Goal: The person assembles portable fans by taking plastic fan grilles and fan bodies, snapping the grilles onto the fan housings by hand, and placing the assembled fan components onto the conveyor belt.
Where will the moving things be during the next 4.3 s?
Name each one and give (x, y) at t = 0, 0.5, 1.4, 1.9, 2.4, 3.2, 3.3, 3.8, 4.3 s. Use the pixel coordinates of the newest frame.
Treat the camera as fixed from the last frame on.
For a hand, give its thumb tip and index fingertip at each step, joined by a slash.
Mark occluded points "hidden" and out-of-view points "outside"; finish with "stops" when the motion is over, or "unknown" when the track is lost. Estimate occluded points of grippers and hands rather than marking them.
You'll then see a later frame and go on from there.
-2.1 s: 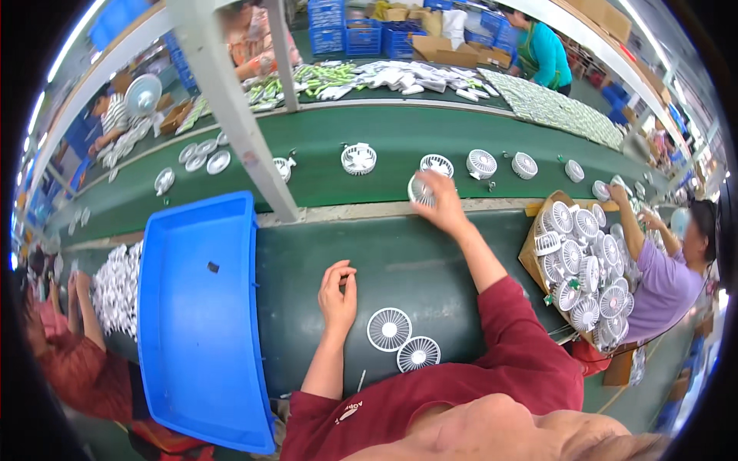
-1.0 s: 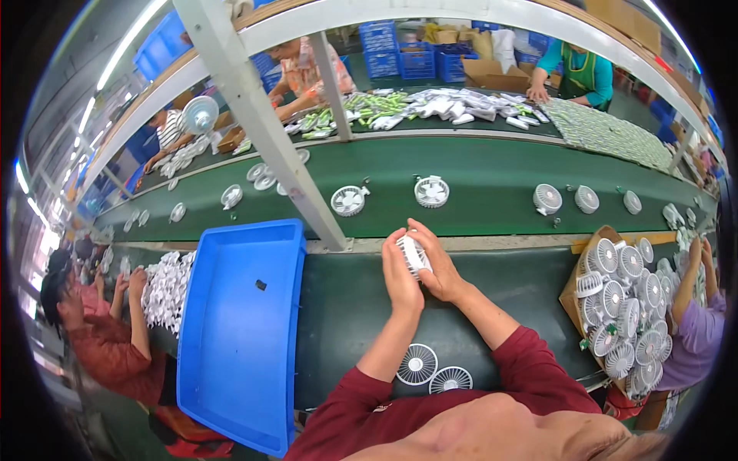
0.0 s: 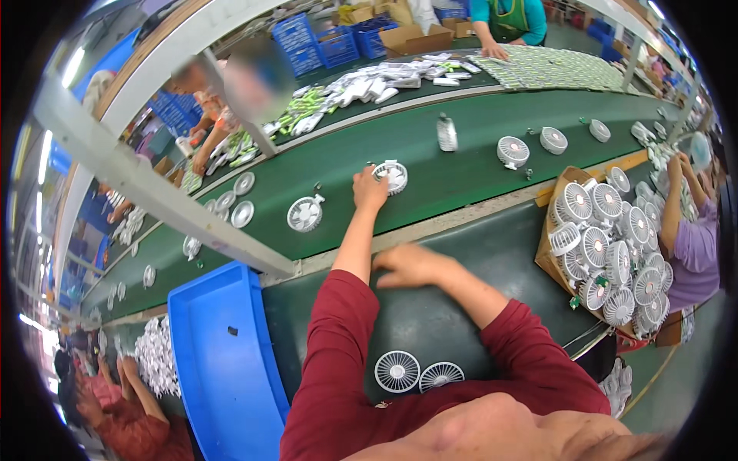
white fan head with grille: (446, 134) (446, 134) (442, 125) (459, 188) (497, 178) stops
white fan housing: (390, 176) (336, 213) (353, 230) (356, 218) (343, 233) (371, 264) (370, 263) (366, 252) (457, 164)
white fan housing: (304, 213) (304, 213) (304, 213) (304, 213) (304, 213) (304, 213) (304, 213) (304, 213) (361, 202)
round white fan grille: (397, 371) (397, 371) (397, 371) (397, 371) (398, 355) (372, 261) (368, 259) (368, 249) (458, 163)
left hand: (377, 177)/(365, 168) (316, 209)/(315, 201) (327, 233)/(321, 226) (333, 215)/(328, 210) (321, 229)/(318, 226) (336, 238)/(355, 221) (333, 239)/(353, 221) (360, 254)/(345, 240) (358, 211)/(341, 196)
right hand: (380, 285)/(375, 270) (401, 376)/(374, 357) (429, 142)/(432, 121) (427, 222)/(429, 192) (411, 370)/(397, 351) (366, 255)/(354, 225) (359, 269)/(349, 232) (365, 256)/(354, 224) (440, 253)/(438, 226)

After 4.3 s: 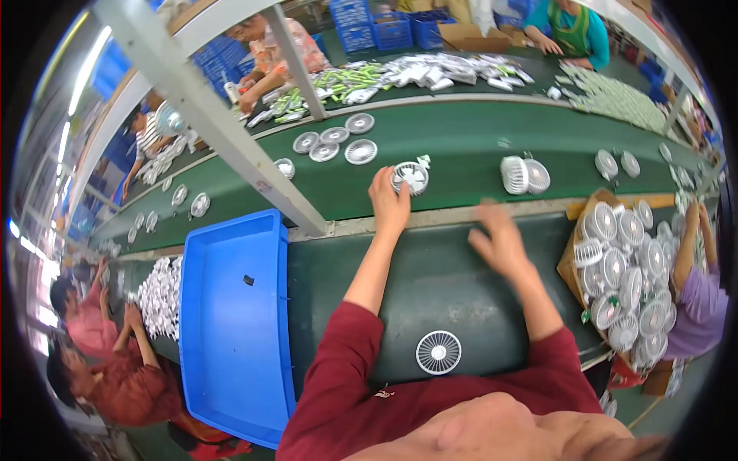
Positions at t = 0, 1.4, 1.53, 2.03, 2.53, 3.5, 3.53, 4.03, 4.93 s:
white fan housing: (409, 177) (397, 223) (399, 224) (401, 226) (395, 216) (460, 156) stops
white fan housing: (283, 169) (283, 169) (283, 169) (283, 169) (283, 169) (360, 161) (357, 164) (367, 169) (366, 195)
round white fan grille: (438, 352) (400, 224) (400, 224) (404, 225) (399, 216) (462, 154) stops
round white fan grille: (306, 142) (306, 142) (306, 142) (306, 142) (306, 142) (306, 142) (306, 142) (306, 142) (391, 127)
round white fan grille: (334, 135) (334, 135) (334, 135) (334, 135) (334, 135) (398, 123) (393, 126) (412, 158) (509, 350)
round white fan grille: (360, 122) (360, 122) (360, 122) (360, 122) (360, 122) (427, 114) (423, 116) (431, 146) (457, 191)
round white fan grille: (324, 151) (324, 151) (324, 151) (324, 151) (324, 151) (324, 151) (354, 139) (401, 172) (436, 223)
left hand: (403, 186)/(389, 169) (389, 208)/(408, 204) (391, 209)/(410, 205) (401, 220)/(399, 207) (389, 215)/(394, 205) (357, 172)/(349, 157) (356, 172)/(349, 159) (358, 167)/(355, 163) (367, 202)/(370, 195)
right hand: (474, 241)/(477, 215) (402, 243)/(411, 226) (400, 242)/(408, 222) (411, 219)/(408, 198) (404, 228)/(403, 201) (407, 133)/(418, 113) (405, 136)/(416, 117) (432, 166)/(431, 157) (401, 137)/(406, 116)

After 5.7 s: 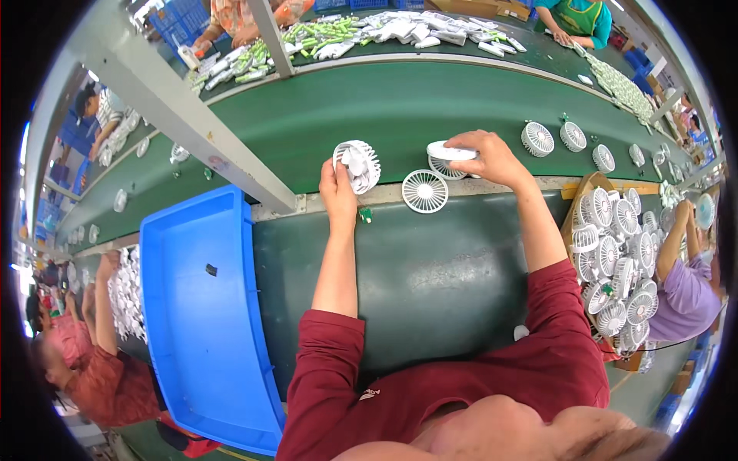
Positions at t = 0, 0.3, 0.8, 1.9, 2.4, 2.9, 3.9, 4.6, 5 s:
white fan housing: (356, 166) (377, 163) (387, 180) (396, 216) (412, 223) (515, 135) (577, 148) stops
white fan housing: (180, 150) (180, 150) (180, 150) (180, 150) (180, 150) (296, 136) (421, 174) (466, 185) (489, 181)
round white fan grille: (452, 151) (495, 117) (470, 139) (409, 217) (427, 224) (523, 134) (578, 147) stops
round white fan grille: (447, 165) (447, 165) (447, 165) (447, 165) (447, 165) (447, 165) (429, 174) (442, 181) (464, 177)
round white fan grille: (399, 99) (399, 99) (474, 180) (470, 301) stops
left hand: (338, 163)/(344, 157) (347, 164)/(352, 157) (356, 179)/(364, 173) (348, 187)/(375, 178) (367, 203)/(363, 179) (310, 134)/(291, 128) (351, 153)/(353, 150) (393, 180)/(382, 165) (417, 188)/(398, 173)
right hand: (456, 158)/(455, 139) (473, 130)/(475, 134) (441, 147)/(434, 148) (386, 226)/(380, 169) (393, 219)/(381, 170) (465, 143)/(480, 121) (396, 202)/(401, 158) (408, 179)/(386, 158) (409, 165)/(385, 157)

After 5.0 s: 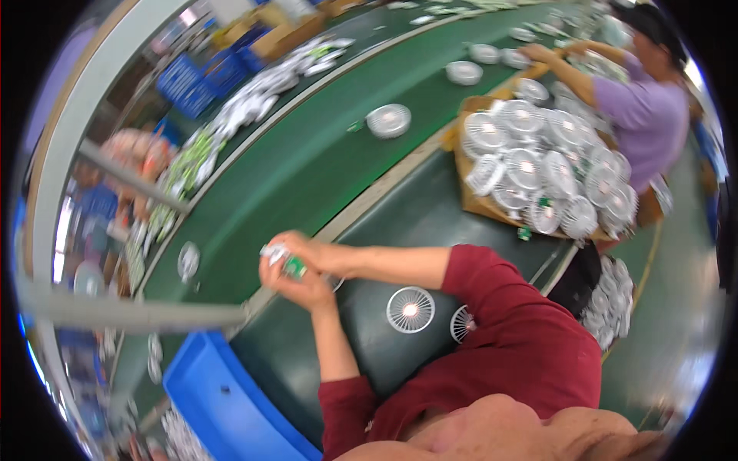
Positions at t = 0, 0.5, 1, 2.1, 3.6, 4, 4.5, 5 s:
white fan housing: (280, 256) (318, 179) (400, 114) stops
white fan housing: (188, 260) (188, 260) (199, 250) (304, 242) (336, 170) (357, 162) stops
round white fan grille: (464, 324) (464, 324) (464, 324) (464, 324) (464, 324) (464, 324) (450, 328) (374, 289)
round white fan grille: (284, 252) (313, 181) (392, 117) stops
round white fan grille: (332, 280) (332, 280) (326, 274) (308, 236) (337, 166) (357, 159) stops
round white fan grille: (411, 309) (411, 309) (411, 309) (411, 309) (411, 309) (411, 309) (404, 302) (334, 291)
left hand: (298, 258)/(277, 258) (275, 246)/(251, 242) (224, 241)/(206, 243) (279, 245)/(288, 230) (285, 255)/(277, 250) (289, 258)/(286, 252) (287, 259)/(285, 254) (287, 264)/(285, 258)
right hand: (281, 245)/(270, 247) (332, 190)/(325, 163) (345, 288)/(312, 278) (304, 239)/(281, 226) (317, 202)/(308, 182) (385, 302)/(350, 280) (439, 334)/(416, 308) (352, 303)/(339, 284)

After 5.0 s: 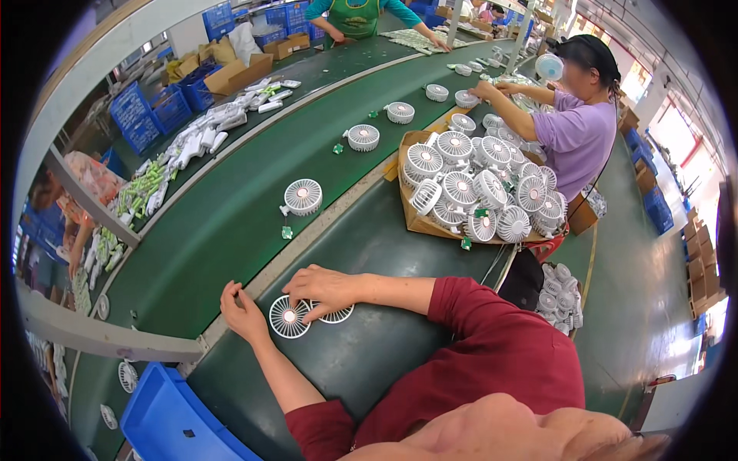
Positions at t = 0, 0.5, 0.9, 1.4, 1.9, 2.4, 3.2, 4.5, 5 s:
white fan housing: hidden hidden hidden hidden (146, 322) (180, 295) (266, 291) (288, 203) (318, 180)
white fan housing: (128, 376) (128, 376) (128, 376) (128, 376) (128, 376) (128, 376) (128, 376) (128, 376) (156, 355)
round white fan grille: (291, 316) (288, 327) (298, 327) (295, 322) (293, 324) (289, 328) (272, 281) (290, 198) (318, 177)
left hand: (240, 293)/(238, 287) (239, 291)/(238, 288) (245, 287)/(242, 283) (240, 287)/(236, 282) (175, 287)/(155, 282) (171, 292)/(164, 289) (239, 283)/(257, 263) (214, 267)/(195, 267) (193, 284)/(173, 280)
right hand: (311, 325)/(296, 308) (300, 339)/(278, 323) (296, 325)/(268, 306) (311, 338)/(273, 312) (310, 340)/(276, 319) (310, 343)/(272, 323) (283, 304)/(255, 266) (301, 220)/(286, 199) (352, 313)/(316, 298)

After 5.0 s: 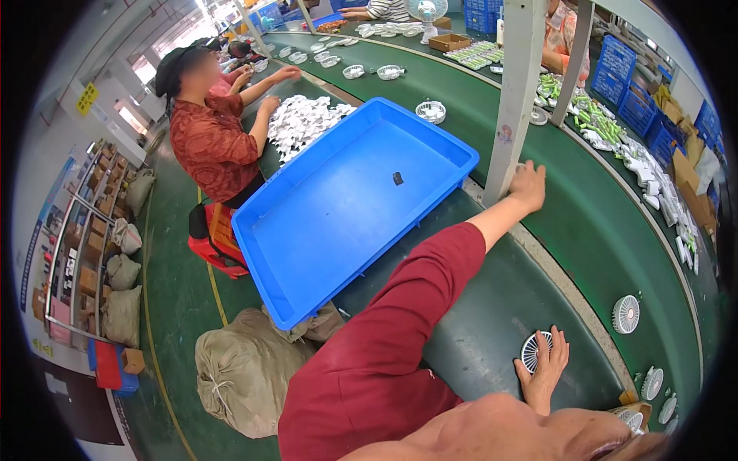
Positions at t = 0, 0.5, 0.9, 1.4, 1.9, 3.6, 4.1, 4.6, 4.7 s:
white fan housing: (540, 198) (552, 232) (556, 230) (569, 286) (581, 290) (564, 288) (607, 296) (624, 311) (624, 311)
round white fan grille: (537, 352) (537, 352) (539, 350) (580, 316) (561, 278) (554, 281) (604, 293) (626, 311) (626, 311)
left hand: (539, 195)/(538, 172) (551, 222)/(562, 221) (548, 219)/(545, 207) (564, 278)/(571, 261) (549, 246)/(565, 259) (544, 242)/(560, 242) (547, 271)/(552, 257) (545, 277)/(553, 266) (545, 278)/(554, 268)
right hand: (519, 366)/(541, 335) (519, 362)/(540, 334) (521, 361)/(543, 334) (564, 321)/(596, 297) (539, 287)/(570, 261) (526, 286)/(574, 261) (581, 293)/(614, 288) (575, 292)/(582, 287) (576, 291)/(581, 287)

